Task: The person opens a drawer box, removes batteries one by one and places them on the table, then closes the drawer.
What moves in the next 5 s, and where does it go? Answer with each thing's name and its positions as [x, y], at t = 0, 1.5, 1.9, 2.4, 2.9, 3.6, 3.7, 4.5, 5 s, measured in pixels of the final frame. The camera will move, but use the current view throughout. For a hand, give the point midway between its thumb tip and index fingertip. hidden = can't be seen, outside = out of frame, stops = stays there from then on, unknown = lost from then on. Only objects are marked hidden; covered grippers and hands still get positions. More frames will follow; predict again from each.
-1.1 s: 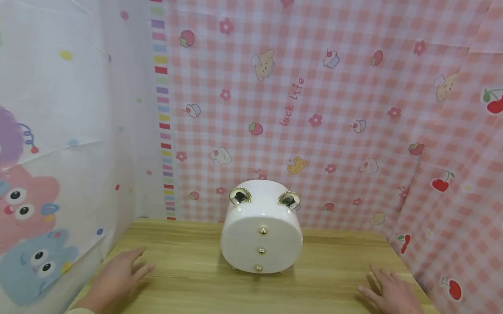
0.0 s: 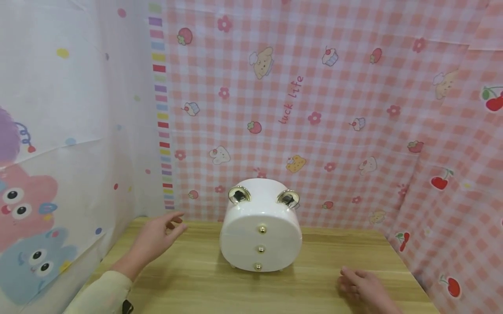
left hand: [188, 216] [238, 192] stops
right hand: [336, 265] [304, 267] [298, 267] [288, 263] [270, 252] [259, 232] [260, 230] [259, 225] [258, 226]

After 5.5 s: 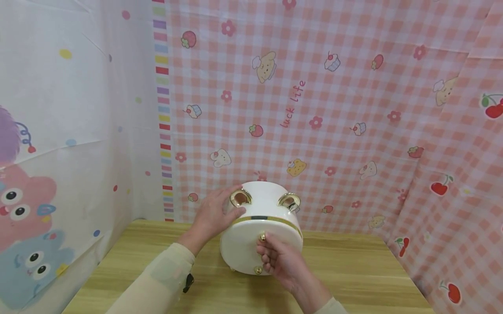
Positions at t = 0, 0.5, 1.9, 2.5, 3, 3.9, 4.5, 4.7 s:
white drawer with gold knob: [263, 235] [263, 240] [263, 248] [264, 250] [264, 252] stops
right hand: [260, 234] [259, 240] [259, 258] [261, 264] [260, 268] [254, 285] [271, 232] [268, 240]

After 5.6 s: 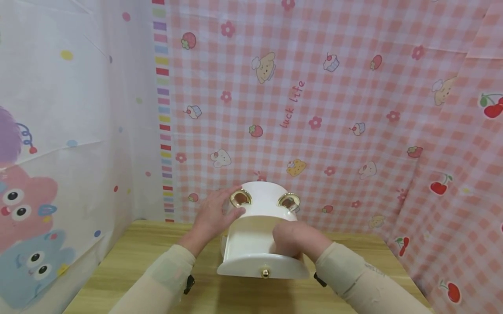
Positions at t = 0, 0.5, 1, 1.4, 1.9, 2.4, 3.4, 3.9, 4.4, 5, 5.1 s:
blue and black battery: hidden hidden hidden hidden hidden [322, 216] [321, 260] [319, 275] stops
right hand: [278, 249] [271, 248] [265, 249] [266, 245] [268, 232] [314, 218] [314, 258] [311, 275] stops

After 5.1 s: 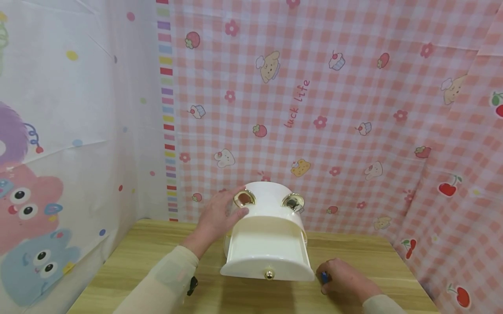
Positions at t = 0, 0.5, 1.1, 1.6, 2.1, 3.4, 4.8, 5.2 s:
blue and black battery: hidden hidden hidden hidden hidden [238, 255] [249, 250] [250, 249]
right hand: [315, 278] [314, 271] [316, 229] [265, 236] [240, 251] [235, 256] [246, 248] [249, 246]

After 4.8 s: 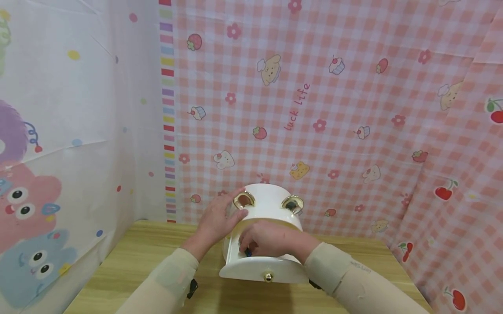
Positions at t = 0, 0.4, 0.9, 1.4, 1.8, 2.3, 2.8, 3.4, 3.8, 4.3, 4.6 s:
blue and black battery: [248, 252] [250, 250] [252, 248] [266, 232] [305, 214] [339, 235] [339, 266] [333, 280] [330, 281] stops
right hand: [245, 250] [248, 248] [250, 247] [264, 230] [300, 214] [330, 231] [329, 259] [324, 271] [322, 272] stops

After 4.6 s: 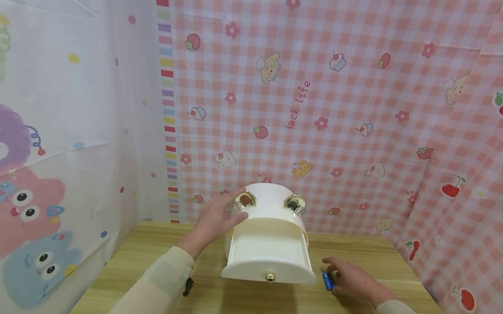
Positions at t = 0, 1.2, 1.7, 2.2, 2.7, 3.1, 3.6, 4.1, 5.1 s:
white drawer with gold knob: [269, 256] [269, 256] [269, 256] [269, 254] [268, 250] [269, 246] [268, 240] [267, 235] [268, 233]
right hand: [323, 271] [287, 291] [269, 286] [266, 275] [265, 265] [265, 256] [264, 245] [264, 237] [274, 240]

